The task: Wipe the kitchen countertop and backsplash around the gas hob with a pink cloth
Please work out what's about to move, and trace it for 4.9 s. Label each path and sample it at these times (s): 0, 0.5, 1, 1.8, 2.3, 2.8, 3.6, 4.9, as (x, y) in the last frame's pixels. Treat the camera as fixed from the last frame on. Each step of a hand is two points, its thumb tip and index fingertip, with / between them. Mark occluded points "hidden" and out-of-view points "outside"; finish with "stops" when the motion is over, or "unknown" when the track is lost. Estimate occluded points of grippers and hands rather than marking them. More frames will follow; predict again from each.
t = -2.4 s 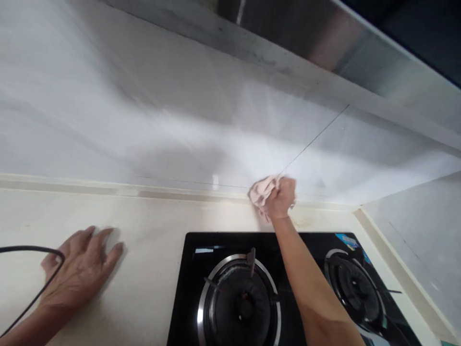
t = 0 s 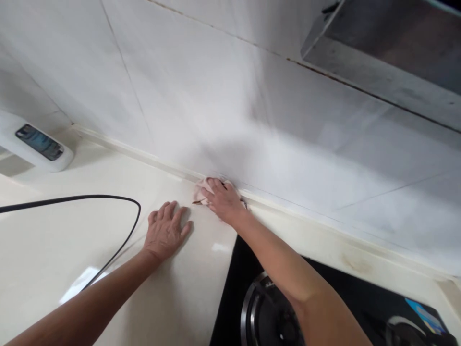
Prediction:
pink cloth: (215, 193) (308, 236) (357, 259) (235, 211) (218, 206) (224, 207) (228, 208) (228, 208)
right hand: (209, 205)/(200, 190) (315, 233)/(311, 222) (356, 252)/(371, 254) (236, 206)/(236, 200) (234, 201)/(230, 190) (233, 217)/(224, 201) (241, 226)/(240, 229) outside

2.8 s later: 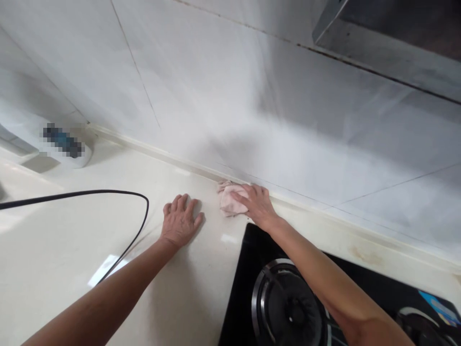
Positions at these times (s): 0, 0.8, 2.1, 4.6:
pink cloth: (234, 198) (238, 199) (238, 199) (395, 259)
right hand: (243, 208)/(234, 193) (250, 216)/(249, 220) outside (384, 245)/(394, 249)

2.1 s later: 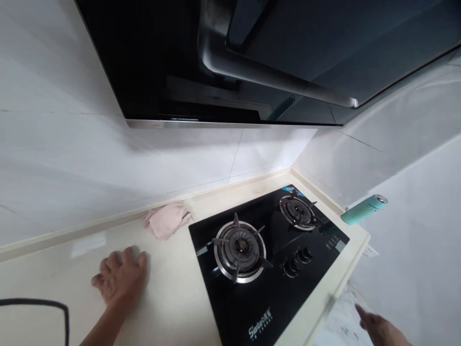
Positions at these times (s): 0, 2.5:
pink cloth: (168, 220) (269, 187)
left hand: (140, 254)/(133, 252) (135, 256)/(120, 256)
right hand: (358, 316)/(360, 319) (265, 183)/(269, 182)

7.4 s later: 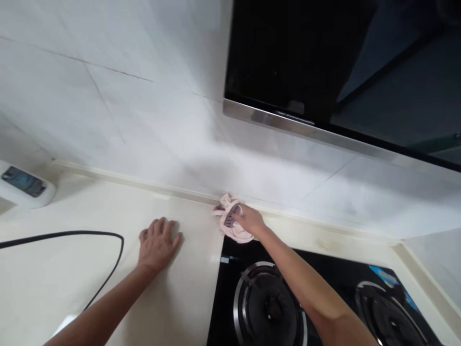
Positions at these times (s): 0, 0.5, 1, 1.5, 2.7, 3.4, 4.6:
pink cloth: (232, 217) (201, 217) (311, 245) (287, 234) (231, 218) (282, 225) (349, 172)
right hand: (233, 213)/(233, 207) (196, 228)/(193, 212) (314, 245)/(308, 231) (285, 239)/(283, 227) (231, 221)/(227, 215) (289, 235)/(286, 225) (351, 164)/(362, 151)

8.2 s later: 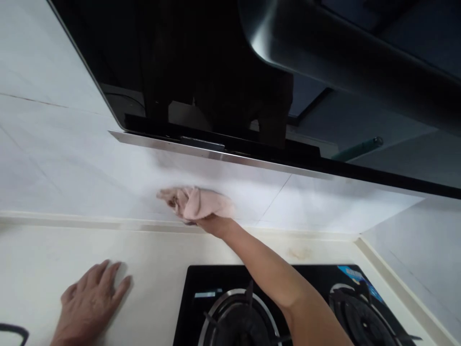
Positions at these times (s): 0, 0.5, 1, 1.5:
left hand: (119, 277)/(117, 264) (119, 279)/(117, 264) (125, 280)/(121, 267) (128, 282)/(126, 269)

